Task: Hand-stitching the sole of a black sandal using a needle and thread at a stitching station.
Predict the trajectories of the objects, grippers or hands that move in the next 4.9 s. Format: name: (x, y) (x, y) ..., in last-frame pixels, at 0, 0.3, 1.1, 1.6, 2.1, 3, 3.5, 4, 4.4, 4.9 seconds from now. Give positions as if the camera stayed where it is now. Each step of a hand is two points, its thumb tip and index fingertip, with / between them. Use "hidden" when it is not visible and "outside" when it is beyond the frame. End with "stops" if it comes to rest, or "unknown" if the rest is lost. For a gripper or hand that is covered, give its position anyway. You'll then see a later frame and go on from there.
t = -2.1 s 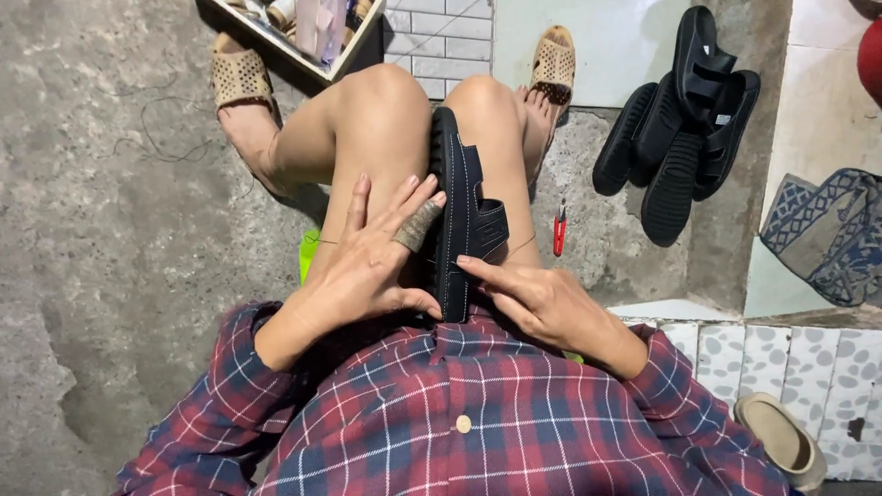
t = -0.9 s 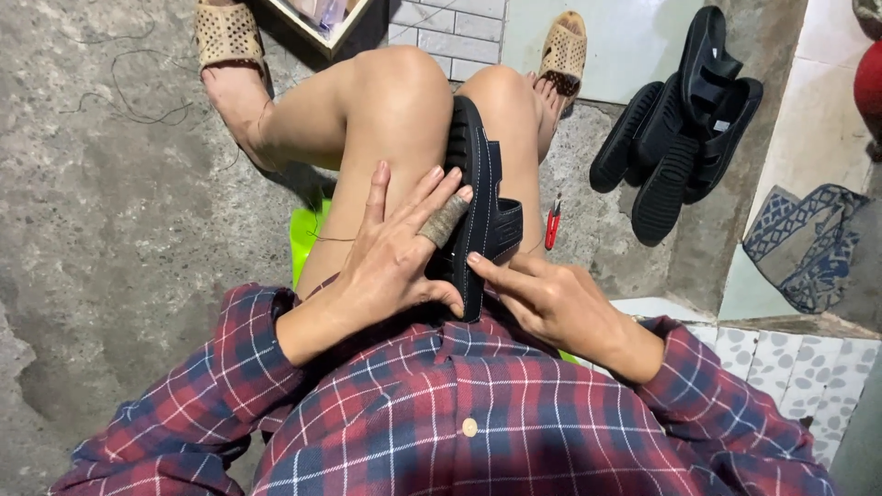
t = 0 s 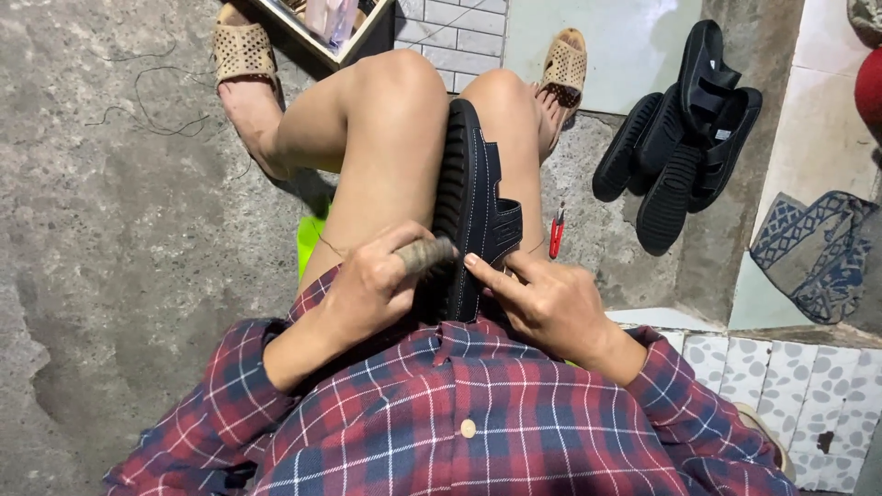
wooden-handled stitching awl: hidden hidden (526, 285) (513, 286) (515, 268) (519, 238) hidden hidden hidden hidden
dark stitching thread: (336, 252) (443, 266) (494, 263) (485, 266) (487, 269) (462, 201) (418, 226) (353, 186) stops
left hand: (432, 265)/(450, 258) (443, 276)/(435, 267) (471, 258)/(441, 263) (411, 259)/(379, 243) (415, 255)/(433, 260) outside/(456, 55) (288, 75)/(251, 105) (454, 307)/(427, 233) (459, 305)/(398, 261) (465, 300)/(422, 246)
right hand: (495, 287)/(469, 264) (495, 285)/(469, 260) (531, 297)/(511, 283) (520, 295)/(512, 299) (706, 301)/(753, 253) (482, 267)/(480, 261) (585, 234)/(581, 199) (509, 283)/(479, 247) stops

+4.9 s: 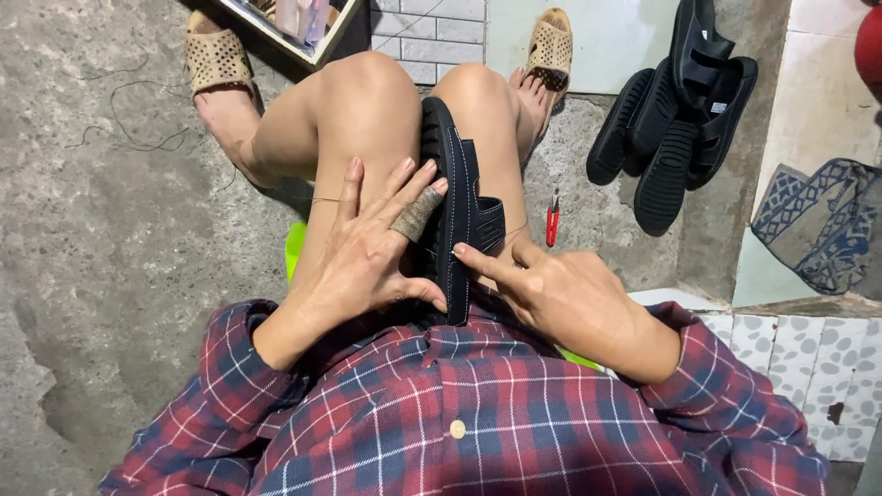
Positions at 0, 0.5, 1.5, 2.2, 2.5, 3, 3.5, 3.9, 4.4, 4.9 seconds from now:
wooden-handled stitching awl: hidden hidden hidden (515, 283) (505, 268) (501, 270) (497, 272) (494, 274) (492, 242) hidden
dark stitching thread: (327, 200) (327, 200) (315, 252) (473, 258) (463, 253) (465, 263) (470, 262) (458, 262) (445, 210) (318, 183)
left hand: (449, 309)/(404, 254) (450, 305)/(404, 247) (419, 259)/(422, 245) (370, 215)/(351, 234) (365, 229)/(337, 247) (373, 245)/(323, 262) (376, 239)/(413, 233) (415, 117)/(430, 161) outside/(427, 46) (415, 231)/(399, 117)
right hand: (494, 285)/(461, 249) (483, 275)/(452, 247) (482, 277)/(456, 256) (535, 294)/(495, 272) (516, 281)/(495, 268) (565, 335)/(550, 351) (503, 277)/(501, 239) (470, 291)/(471, 290) (463, 258)/(468, 259) (492, 274)/(462, 239)

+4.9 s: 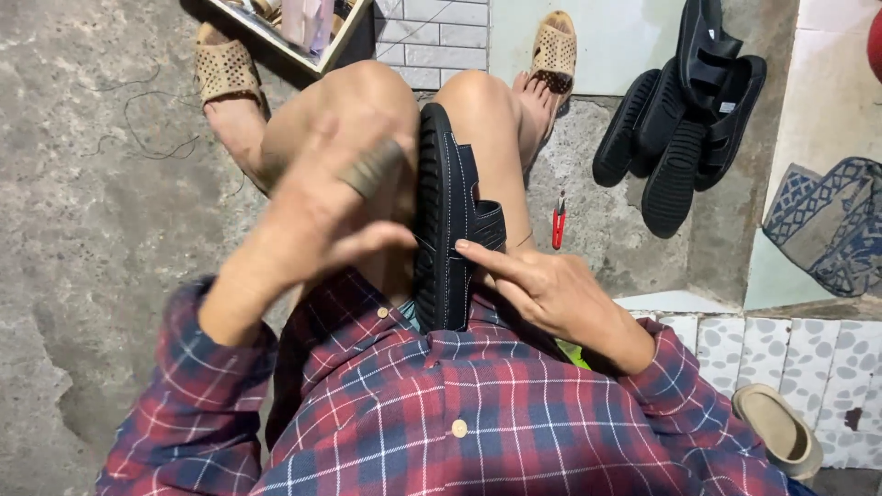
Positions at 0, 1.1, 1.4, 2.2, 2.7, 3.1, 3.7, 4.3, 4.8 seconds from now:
wooden-handled stitching awl: hidden hidden hidden hidden hidden (517, 288) (495, 272) (483, 279) hidden
dark stitching thread: (521, 241) (521, 241) (521, 241) (310, 251) (434, 254) (467, 257) (468, 257) (459, 261) (430, 245)
left hand: (413, 238)/(397, 127) (449, 284)/(412, 218) (429, 282)/(394, 255) (419, 278)/(424, 277) (432, 259)/(414, 248) (397, 218)/(362, 243) (433, 253)/(436, 217) (388, 250)/(328, 265) (387, 277)/(331, 278)
right hand: (492, 279)/(461, 245) (484, 268)/(452, 240) (485, 275)/(456, 246) (485, 277)/(455, 253) (500, 283)/(458, 249) (535, 300)/(506, 289) (505, 282)/(499, 282) (496, 290)/(492, 282) (647, 322)/(633, 334)

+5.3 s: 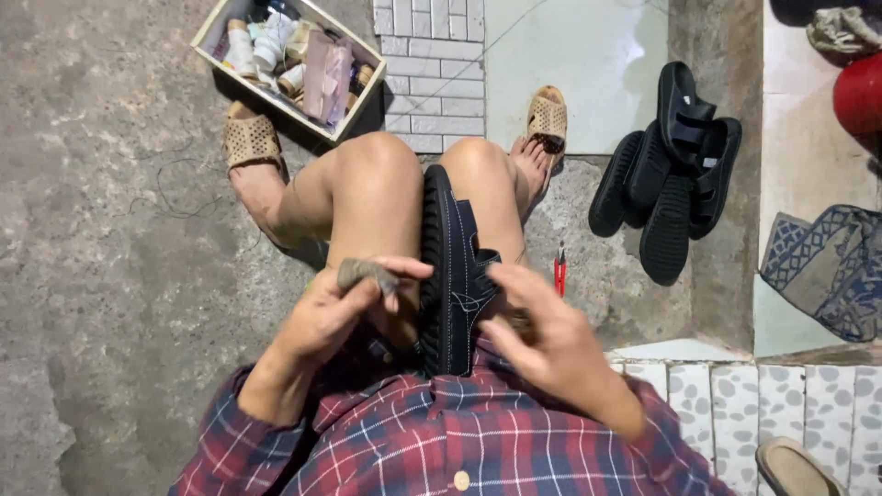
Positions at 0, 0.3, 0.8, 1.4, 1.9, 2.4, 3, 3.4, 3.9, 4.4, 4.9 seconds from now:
black sandal with white stitching: (452, 270) (449, 267) (452, 253) (452, 246) (451, 258) (452, 257) (450, 258) (452, 264) stops
wooden-handled stitching awl: hidden hidden (501, 312) (487, 285) hidden hidden hidden hidden hidden (507, 308) (508, 312)
dark stitching thread: (466, 302) (459, 300) (459, 296) (432, 251) (303, 203) (303, 203) (303, 203) (433, 295) (333, 276) (454, 283) (469, 285)
left hand: (380, 281)/(396, 310) (388, 234)/(407, 269) (408, 176)/(427, 223) (408, 70)/(413, 114) (393, 220)/(363, 200) (451, 318)/(408, 259) (451, 313)/(411, 254) (407, 319)/(397, 320) (430, 291)/(422, 284) (388, 262)/(391, 256) (448, 275)/(439, 256)
right hand: (498, 324)/(496, 271) (484, 303)/(468, 272) (476, 311)/(469, 311) (469, 292)/(467, 290) (494, 316)/(465, 279) (490, 318)/(462, 276) (481, 298)/(454, 273) (485, 303)/(458, 285) (487, 301)/(456, 282) (548, 328)/(511, 298) (514, 319)/(512, 325)

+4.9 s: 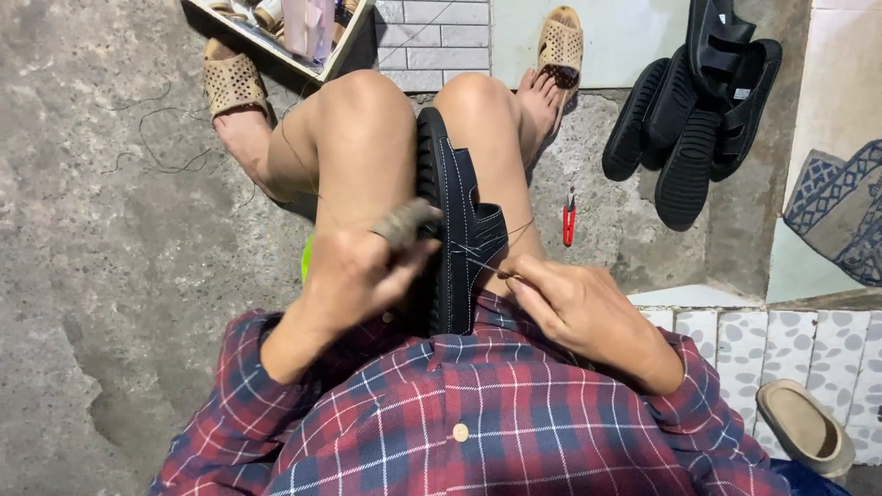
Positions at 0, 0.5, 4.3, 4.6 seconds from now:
wooden-handled stitching awl: (507, 276) (492, 272) (573, 273) (784, 222)
dark stitching thread: (464, 249) (463, 252) (432, 228) (435, 251)
left hand: (440, 240)/(430, 219) (443, 279)/(430, 281) unknown
right hand: (514, 283)/(511, 289) (496, 279)/(498, 286) (536, 290)/(530, 278) (693, 222)/(711, 186)

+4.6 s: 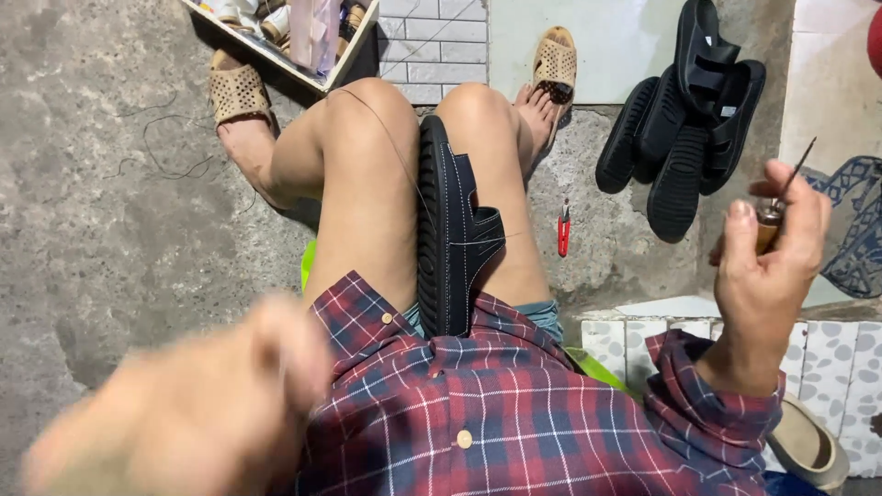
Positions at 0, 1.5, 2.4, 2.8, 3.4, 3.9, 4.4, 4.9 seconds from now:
dark stitching thread: (441, 240) (296, 171) (296, 171) (296, 171) (296, 171) (296, 171) (296, 171) (422, 260)
left hand: (473, 369)/(429, 296) (436, 282)/(378, 248) (445, 287)/(436, 176) (443, 281)/(384, 245) (445, 278)/(385, 245) (450, 277)/(396, 241) (451, 273)/(396, 239) (400, 284)/(396, 280)
right hand: (684, 222)/(700, 187) (494, 265)/(462, 229) (498, 270)/(465, 233) (500, 266)/(462, 231) (500, 268)/(464, 233) (489, 277)/(458, 231) (482, 268)/(454, 234) (482, 263)/(454, 245)

